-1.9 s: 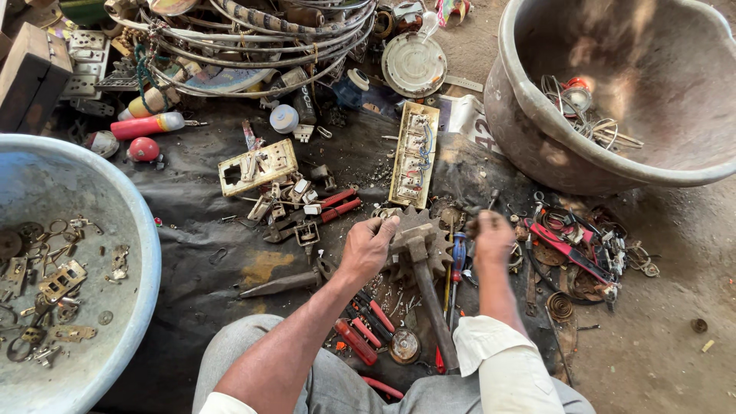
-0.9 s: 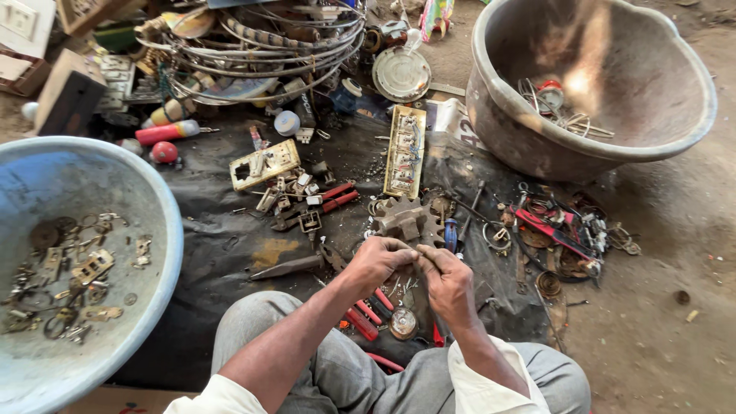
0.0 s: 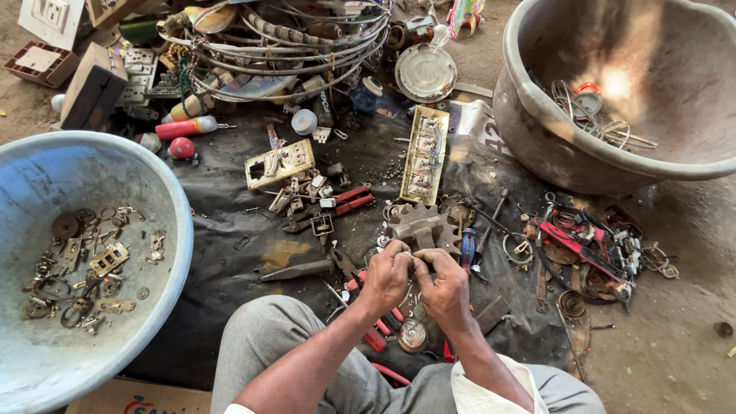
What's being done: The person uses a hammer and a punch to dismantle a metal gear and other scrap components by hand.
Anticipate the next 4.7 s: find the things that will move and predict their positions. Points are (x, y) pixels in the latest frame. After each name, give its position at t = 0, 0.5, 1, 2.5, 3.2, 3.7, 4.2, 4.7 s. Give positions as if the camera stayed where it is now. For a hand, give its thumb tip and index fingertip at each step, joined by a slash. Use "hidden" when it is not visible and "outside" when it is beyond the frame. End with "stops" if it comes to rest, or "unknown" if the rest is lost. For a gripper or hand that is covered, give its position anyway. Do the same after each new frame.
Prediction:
large red-handled pliers: (391, 374) (391, 374) (391, 374) (391, 374) (377, 357) (376, 304) (390, 299) (390, 299)
small metal scrap component: (411, 256) (420, 246) (356, 213) (347, 208) (334, 214) (292, 212) (328, 210) (344, 225)
left hand: (404, 250)/(407, 256) (413, 242)/(417, 242) (356, 193)/(359, 197) (343, 188)/(347, 196) (328, 190)/(329, 201) (277, 190)/(281, 196) (321, 191)/(323, 201) (349, 200)/(348, 208)
right hand: (417, 260)/(418, 254) (419, 249)/(418, 246) (381, 307)/(383, 300) (499, 280)/(502, 280) (387, 358)/(394, 359) (414, 308)/(423, 304) (423, 316)/(431, 308) (550, 314)/(549, 310)

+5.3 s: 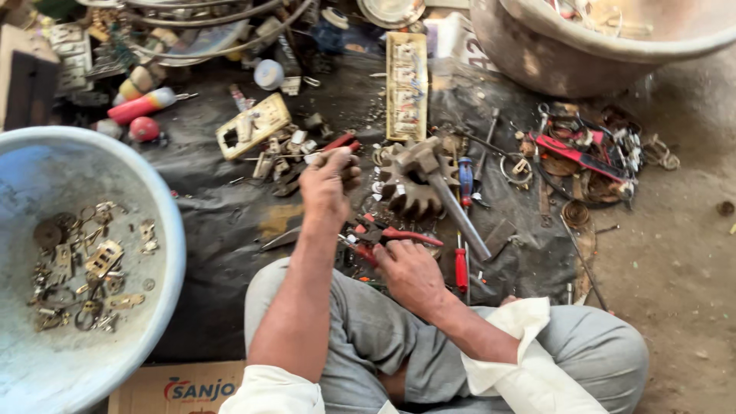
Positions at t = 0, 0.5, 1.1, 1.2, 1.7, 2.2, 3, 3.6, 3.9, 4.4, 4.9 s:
red-handled screwdriver: (361, 251) (402, 245) (402, 226) stops
small green-handled screwdriver: hidden hidden (424, 235) (421, 234) (408, 202) (408, 201) (421, 197) (436, 199) (437, 200) (420, 209) (415, 201)
small metal scrap component: (348, 169) (334, 172) (379, 193) (378, 191) (387, 186) (387, 182) (395, 188) (415, 196) (416, 199) (395, 181) (396, 186)
left hand: (346, 150)/(346, 148) (326, 156)/(331, 155) (365, 172)/(376, 176) (370, 174)/(380, 178) (381, 174)/(387, 175) (382, 171)/(391, 174) (389, 177)/(397, 177) (407, 191)/(415, 194) (413, 192)/(416, 199) (388, 171)/(401, 182) (397, 175)/(401, 189)
right hand: (381, 264)/(382, 254) (402, 263)/(403, 247) (430, 246)/(418, 233) (432, 238)/(418, 226) (404, 215)/(400, 209) (407, 213)/(400, 212) (415, 206)/(420, 198) (419, 196)/(416, 199) (421, 200)/(419, 200) (420, 207)/(405, 205) (416, 214)/(409, 205)

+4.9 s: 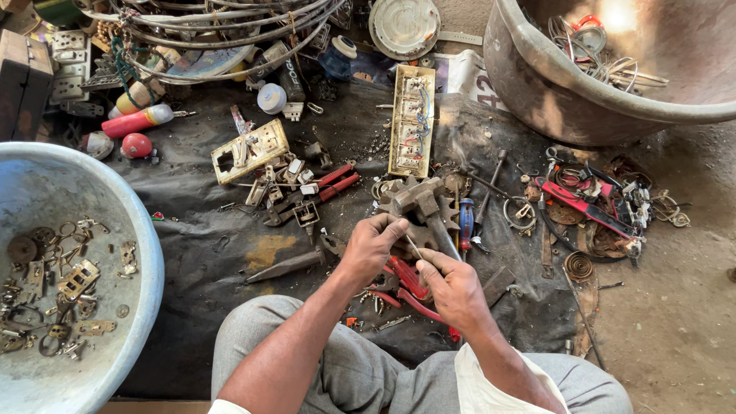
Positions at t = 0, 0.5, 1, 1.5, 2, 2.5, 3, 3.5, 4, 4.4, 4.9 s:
red-handled screwdriver: (405, 273) (405, 273) (405, 273) (405, 273) (405, 273) (392, 266) (412, 265) (413, 262) (417, 263) (418, 264) (420, 269)
small green-handled screwdriver: (421, 259) (419, 260) (421, 258) (420, 258) (401, 268) (368, 313) stops
small metal scrap component: (401, 232) (402, 238) (402, 236) (402, 237) (364, 204) (373, 212) (374, 212) (376, 209) (375, 207) (377, 209) (379, 217)
left hand: (404, 221)/(407, 235) (407, 229)/(404, 238) (407, 225)/(407, 235) (407, 224)/(405, 235) (377, 195)/(381, 207) (369, 195)/(375, 207) (368, 193)/(377, 203) (372, 195)/(377, 206) (372, 194)/(380, 204) (374, 196)/(379, 205) (379, 204)/(382, 214)
right hand: (420, 264)/(414, 253) (421, 265)/(419, 249) (423, 261)/(414, 252) (424, 262)/(413, 254) (402, 277)/(400, 268) (393, 281)/(399, 253) (425, 271)/(409, 262) (421, 270)/(411, 255) (433, 263)/(414, 258) (435, 263)/(414, 259) (432, 268)/(414, 265)

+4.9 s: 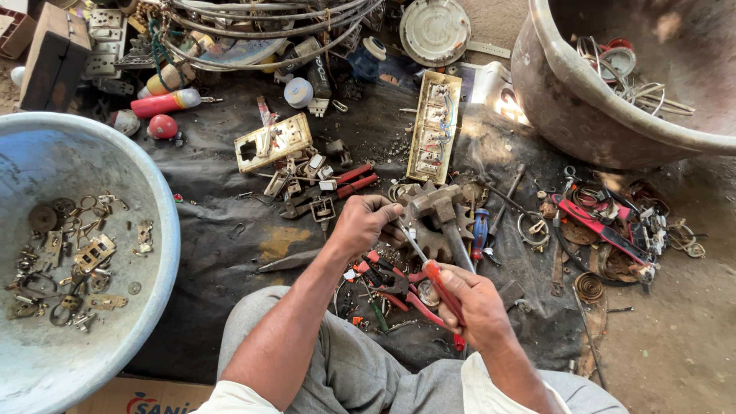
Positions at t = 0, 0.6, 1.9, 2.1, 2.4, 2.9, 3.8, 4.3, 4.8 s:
metal hammer: (453, 236) (453, 236) (453, 236) (453, 236) (453, 236) (449, 238) (475, 271) (438, 231) (438, 231)
red-handled screwdriver: (434, 273) (430, 266) (429, 265) (429, 264) (406, 290) (390, 313) stops
small metal scrap component: (397, 217) (396, 211) (396, 216) (395, 213) (353, 194) (396, 219) (402, 218) (362, 192) (343, 186)
left hand: (398, 205)/(400, 214) (396, 198)/(399, 208) (398, 203)/(400, 214) (395, 200)/(398, 210) (362, 176)/(366, 187) (396, 212)/(399, 210) (401, 217)/(403, 209) (366, 184)/(367, 186) (347, 171)/(358, 178)
right hand: (446, 273)/(427, 267) (441, 267)/(424, 265) (434, 276)/(427, 260) (428, 279)/(433, 254) (405, 302)/(408, 277) (445, 275)/(467, 258) (463, 310)/(457, 304) (437, 259)/(446, 250) (437, 256)/(447, 252)

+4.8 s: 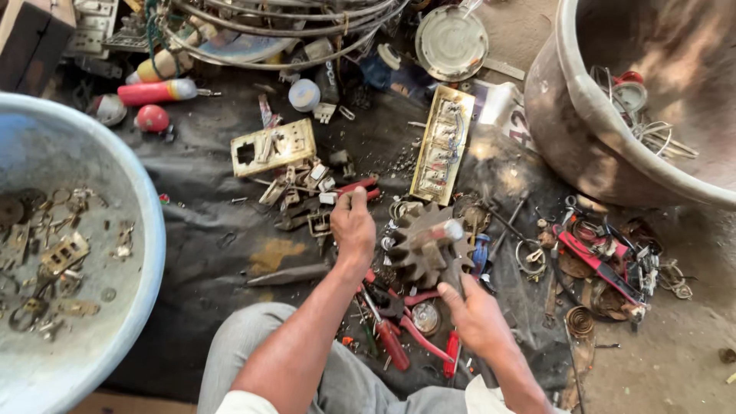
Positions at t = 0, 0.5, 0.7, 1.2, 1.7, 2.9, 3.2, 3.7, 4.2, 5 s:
metal hammer: (447, 259) (449, 261) (458, 266) (460, 271) (453, 270) (446, 269) (451, 267) (451, 266) (451, 267) (465, 266)
small metal scrap component: (352, 201) (352, 201) (390, 216) (412, 246) (409, 247) (386, 223) (383, 222) (383, 219) (381, 217) (406, 242)
left hand: (358, 186)/(366, 194) (361, 189)/(367, 194) (397, 216)/(399, 214) (414, 253)/(413, 247) (410, 252)/(412, 242) (392, 227)/(393, 222) (390, 224)/(391, 219) (390, 220)/(391, 216) (389, 218)/(387, 214) (411, 243)/(412, 238)

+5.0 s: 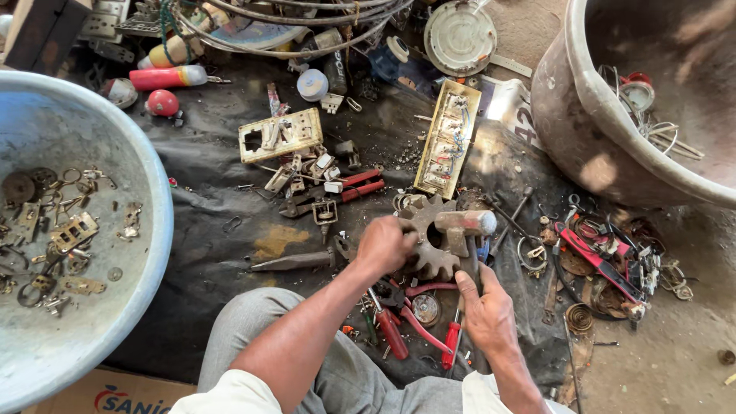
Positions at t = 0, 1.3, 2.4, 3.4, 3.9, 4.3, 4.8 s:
small metal scrap component: (409, 232) (414, 232) (411, 235) (413, 234) (425, 248) (395, 201) (394, 200)
left hand: (414, 233)/(415, 229) (412, 239)/(414, 239) (415, 243)/(415, 241) (415, 240)/(417, 233) (424, 254)/(425, 249) (399, 198)/(400, 198) (403, 196)/(405, 198)
right hand: (459, 275)/(463, 266) (453, 282)/(465, 268) (453, 288)/(471, 272) (463, 279)/(457, 276) (465, 280)/(458, 280) (453, 279)/(465, 277) (422, 252)/(428, 244)

